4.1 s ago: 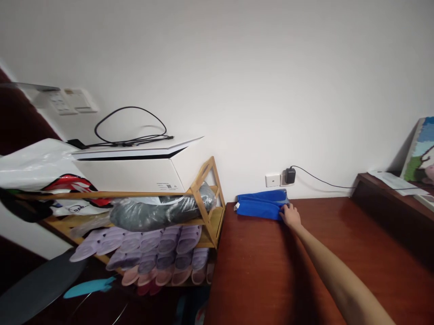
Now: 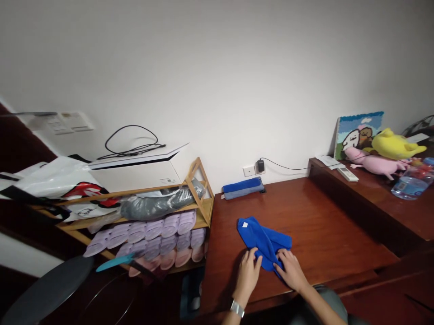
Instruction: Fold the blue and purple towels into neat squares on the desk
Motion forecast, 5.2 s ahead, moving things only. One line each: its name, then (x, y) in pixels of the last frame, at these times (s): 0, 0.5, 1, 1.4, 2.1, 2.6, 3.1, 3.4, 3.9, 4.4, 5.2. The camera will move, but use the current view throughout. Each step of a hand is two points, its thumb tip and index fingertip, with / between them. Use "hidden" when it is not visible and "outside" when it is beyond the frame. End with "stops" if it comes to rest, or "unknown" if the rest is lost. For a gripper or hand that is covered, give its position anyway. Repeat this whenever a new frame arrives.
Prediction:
blue towel with white tag: (264, 242) (264, 263) (274, 265) (274, 265) (274, 258) (277, 241) (273, 193) (270, 223) (272, 239) (276, 248) (276, 251)
left hand: (261, 255)/(261, 249) (228, 256)/(231, 251) (214, 257)/(218, 251) (229, 234)/(231, 234) (223, 232)/(225, 230) (219, 210)/(218, 213) (207, 201)/(208, 198) (219, 249)/(223, 248) (214, 278)/(218, 272) (216, 291)/(217, 286) (228, 232)/(228, 224)
right hand: (273, 263)/(275, 262) (297, 258)/(296, 259) (349, 259)/(353, 261) (346, 246)/(348, 243) (320, 225)/(313, 216) (322, 208)/(321, 207) (334, 194)/(331, 192) (332, 234)/(328, 232) (346, 251)/(339, 246) (352, 257)/(348, 252) (302, 227)/(299, 220)

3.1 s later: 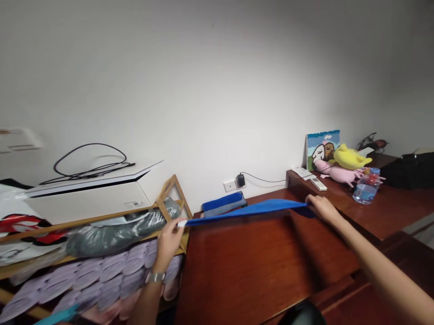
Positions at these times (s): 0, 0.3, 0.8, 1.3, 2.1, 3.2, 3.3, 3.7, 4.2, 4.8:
blue towel with white tag: (252, 209) (252, 242) (255, 260) (258, 270) (259, 273) (257, 274) (256, 274) (261, 268) (259, 270) (259, 274)
left hand: (181, 225)/(183, 221) (196, 280)/(201, 278) (189, 320)/(195, 311) outside (207, 258)/(208, 248) (206, 258)/(206, 249) stops
right hand: (309, 205)/(306, 204) (311, 246)/(308, 245) (326, 262)/(319, 257) (331, 268)/(327, 263) (283, 242)/(281, 235) (296, 224)/(298, 217) (291, 223)/(294, 216) (229, 257)/(228, 244) (298, 227)/(299, 219) (271, 228)/(271, 220)

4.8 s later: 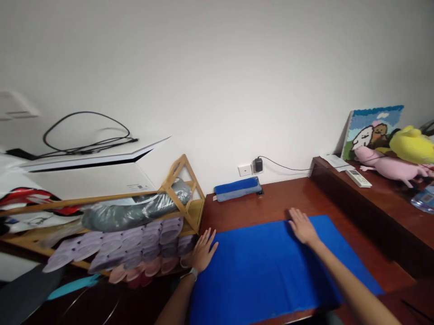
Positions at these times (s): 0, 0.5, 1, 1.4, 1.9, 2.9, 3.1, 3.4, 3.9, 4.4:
left hand: (216, 242)/(216, 229) (216, 242)/(216, 229) (217, 241)/(216, 228) (235, 279)/(236, 260) (220, 287)/(222, 267) (233, 243)/(234, 229) (233, 242)/(234, 229) (220, 247)/(220, 234) (219, 247)/(217, 234) (240, 268)/(243, 251)
right hand: (289, 221)/(289, 211) (296, 231)/(294, 220) (308, 229)/(307, 218) (258, 271)/(255, 251) (340, 261)/(337, 245) (308, 226)/(306, 216) (319, 224)/(318, 214) (285, 228)/(282, 216) (318, 226)/(316, 216) (287, 261)/(283, 243)

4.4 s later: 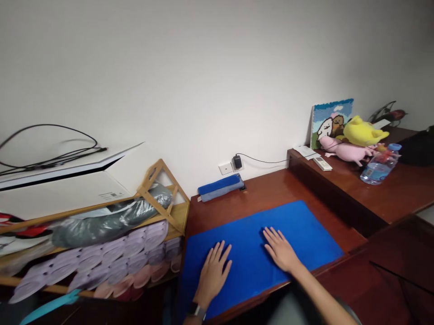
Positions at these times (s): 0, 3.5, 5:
blue towel with white tag: (256, 254) (214, 293) (243, 239)
right hand: (267, 247)/(263, 231) (204, 246)/(198, 246) (307, 204)/(305, 198)

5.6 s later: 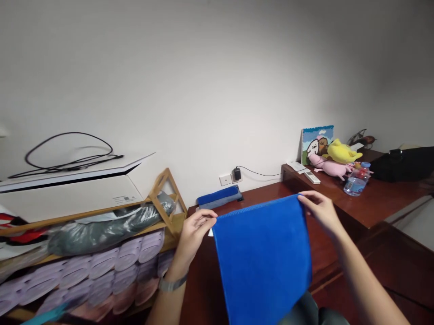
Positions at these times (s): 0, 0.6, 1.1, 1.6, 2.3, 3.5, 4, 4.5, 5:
blue towel with white tag: (263, 257) (258, 245) (254, 260) (256, 264) (253, 260) (255, 261) (255, 264) (256, 262) (251, 258)
left hand: (215, 218)/(215, 217) (241, 228)/(243, 223) (237, 269)/(233, 260) (255, 243)/(255, 232) (269, 232)/(267, 223) (266, 229)/(261, 220) (234, 239)/(228, 229) (227, 239)/(221, 230) (278, 248)/(273, 234)
right hand: (298, 196)/(297, 196) (270, 245)/(275, 237) (274, 238)/(271, 227) (273, 235)/(272, 225) (268, 228)/(268, 219) (270, 231)/(268, 221) (269, 230)/(269, 220) (268, 227)/(269, 219) (279, 248)/(277, 235)

